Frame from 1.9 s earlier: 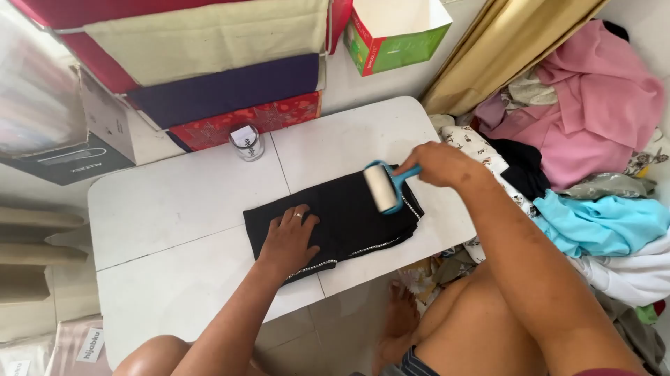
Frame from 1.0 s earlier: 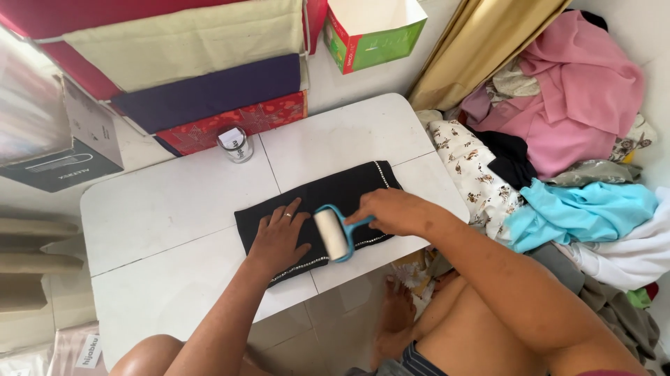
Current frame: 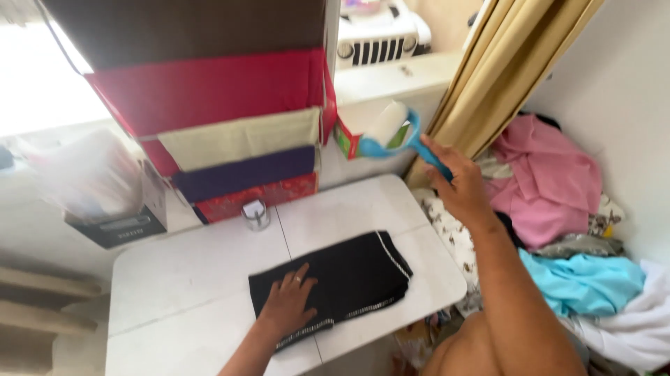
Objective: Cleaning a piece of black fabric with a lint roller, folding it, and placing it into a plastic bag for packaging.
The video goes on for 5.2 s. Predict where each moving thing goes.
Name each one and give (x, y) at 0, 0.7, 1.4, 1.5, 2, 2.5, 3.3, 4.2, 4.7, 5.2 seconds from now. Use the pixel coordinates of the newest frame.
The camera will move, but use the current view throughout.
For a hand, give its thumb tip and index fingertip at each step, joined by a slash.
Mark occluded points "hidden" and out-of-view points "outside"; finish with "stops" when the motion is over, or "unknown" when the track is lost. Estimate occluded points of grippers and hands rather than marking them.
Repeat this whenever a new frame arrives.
black embroidered fabric: (333, 284) (333, 284) (342, 283) (345, 281) (314, 302) (316, 282) (327, 298) (285, 313) (297, 308) (302, 306)
left hand: (313, 313)/(314, 281) (269, 301)/(253, 318) (272, 311)/(256, 317) (268, 311)/(256, 316) (240, 318)/(232, 320) (351, 278)/(343, 278) (281, 298)/(269, 296) (244, 320)/(233, 302) (294, 320)/(283, 294) (292, 325)/(282, 295)
right hand: (426, 165)/(423, 137) (346, 169)/(368, 130) (292, 283)/(310, 249) (291, 287)/(309, 254) (273, 297)/(275, 271) (348, 244)/(327, 265) (311, 274)/(312, 267) (286, 287)/(287, 266) (299, 273)/(306, 250) (338, 277)/(358, 261)

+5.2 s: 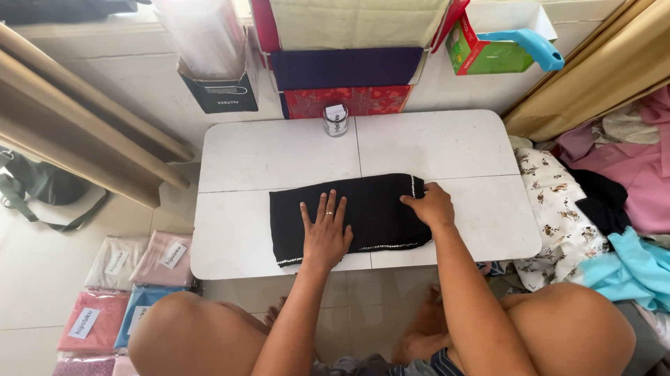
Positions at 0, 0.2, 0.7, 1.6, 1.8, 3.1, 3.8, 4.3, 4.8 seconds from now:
black embroidered fabric: (358, 216) (337, 215) (347, 216) (313, 214) (301, 213) (325, 213) stops
blue lint roller: (527, 44) (527, 44) (527, 44) (527, 44) (527, 44) (527, 44) (527, 44) (527, 44) (516, 7)
left hand: (348, 227)/(344, 199) (376, 214)/(367, 181) (394, 188)/(375, 169) (259, 206)/(267, 216) (276, 216)/(268, 217) (299, 215)/(291, 191) (342, 224)/(319, 194) (330, 221)/(325, 195) (329, 235)/(317, 190)
right hand: (399, 199)/(422, 190) (391, 197)/(407, 194) (400, 188)/(407, 171) (276, 219)/(281, 191) (285, 212)/(283, 191) (361, 202)/(365, 182) (341, 233)/(339, 204) (462, 88)/(485, 58) (528, 47)/(545, 8)

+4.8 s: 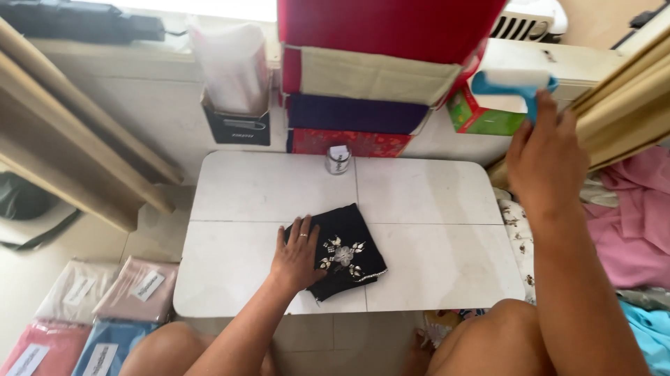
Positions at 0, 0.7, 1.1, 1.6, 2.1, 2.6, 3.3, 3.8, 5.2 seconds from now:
black embroidered fabric: (339, 253) (339, 253) (339, 253) (339, 253) (339, 253) (339, 253) (339, 253) (339, 253) (358, 246)
blue lint roller: (518, 89) (348, 229) (319, 227) (322, 219) (362, 250) (363, 251) (404, 177) (514, 107) (519, 113)
left hand: (324, 275)/(316, 228) (326, 284)/(306, 230) (312, 279)/(287, 223) (314, 258)/(297, 215) (331, 283)/(311, 234) (310, 257)/(305, 230) (307, 235)/(310, 211) (318, 241)/(315, 223) (325, 268)/(299, 259)
right hand: (527, 123)/(541, 93) (365, 234)/(359, 221) (346, 224)/(327, 218) (349, 222)/(331, 206) (384, 254)/(378, 245) (390, 257)/(371, 248) (446, 191)/(429, 172) (530, 113)/(533, 99) (368, 217)/(377, 189)

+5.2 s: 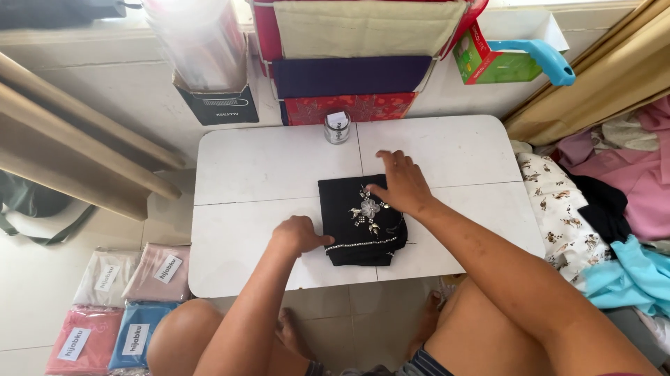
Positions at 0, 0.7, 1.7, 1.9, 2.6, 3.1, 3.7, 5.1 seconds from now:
black embroidered fabric: (361, 219) (360, 217) (368, 210) (369, 206) (374, 212) stops
clear plastic bag: hidden hidden hidden hidden (394, 194) (361, 184) (344, 181) (368, 164)
left hand: (332, 243)/(306, 235) (331, 238)/(333, 210) (232, 40)/(208, 11) (220, 26)/(207, 13) (325, 208)/(309, 210) (307, 194)/(298, 203) (290, 203)/(287, 202) (337, 177)/(302, 149)
right hand: (372, 187)/(380, 156) (381, 257)/(368, 240) (389, 215)/(373, 198) (385, 213)/(372, 197) (431, 168)/(349, 175) (410, 165)/(404, 161) (408, 209)/(384, 177) (414, 144)/(410, 139)

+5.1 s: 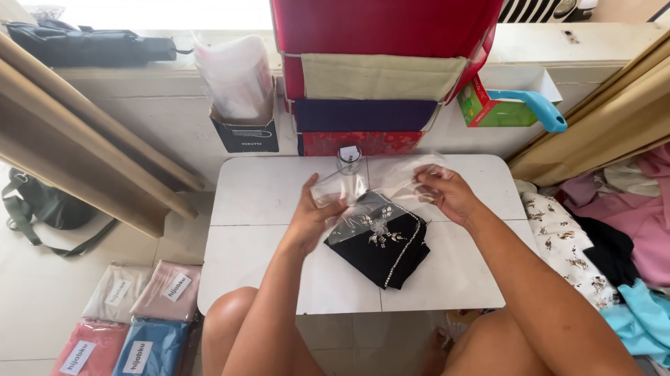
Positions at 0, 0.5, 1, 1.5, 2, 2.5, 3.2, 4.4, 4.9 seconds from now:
black embroidered fabric: (378, 238) (378, 238) (378, 240) (396, 234) (408, 226) (409, 222) (401, 227) (412, 225) (419, 258)
clear plastic bag: (375, 193) (323, 246) (295, 267) (299, 247) (298, 241) (306, 252) (300, 253) (310, 253) (310, 253)
left hand: (345, 204)/(314, 176) (271, 246)/(264, 207) (286, 269)/(287, 248) (308, 252)/(295, 233) (308, 246)/(308, 230) (323, 254)/(321, 239) (338, 247)/(336, 236) (387, 241)/(391, 234) (389, 229)/(380, 220)
right hand: (419, 177)/(416, 172) (366, 251)/(378, 245) (380, 239)/(396, 210) (399, 230)/(408, 217) (423, 219)/(454, 196) (414, 258)/(396, 243) (445, 250)/(430, 249) (440, 245)/(432, 239) (447, 228)/(443, 213)

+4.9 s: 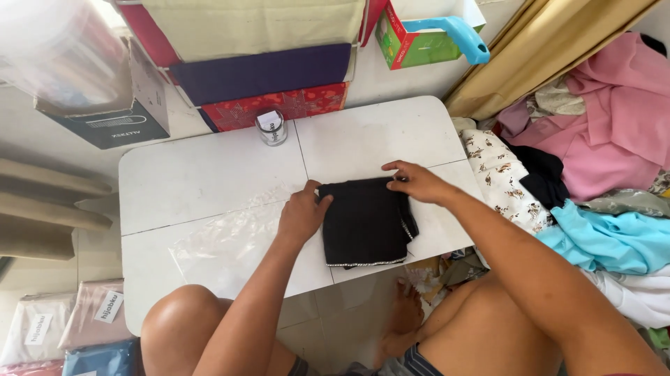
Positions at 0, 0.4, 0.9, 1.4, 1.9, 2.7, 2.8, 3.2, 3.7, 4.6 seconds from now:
black embroidered fabric: (365, 221) (363, 214) (368, 217) (328, 221) (372, 193) (370, 194) (369, 195) (373, 198) (374, 197) (333, 212)
clear plastic bag: (232, 242) (232, 242) (232, 242) (232, 242) (235, 213) (188, 192) stops
left hand: (328, 198)/(319, 189) (413, 221)/(382, 215) (343, 201)/(338, 199) (250, 230)/(243, 236) (223, 211)/(204, 203) (384, 231)/(371, 205) (378, 232)/(368, 208) (323, 180)/(334, 156) (310, 192)/(309, 163) (200, 184)/(231, 210)
right hand: (389, 185)/(384, 169) (398, 186)/(405, 185) (400, 188)/(401, 182) (378, 236)/(364, 202) (416, 203)/(402, 171) (401, 217)/(386, 192) (402, 220)/(387, 194) (377, 218)/(387, 204) (345, 211)/(370, 195) (232, 266)/(236, 232)

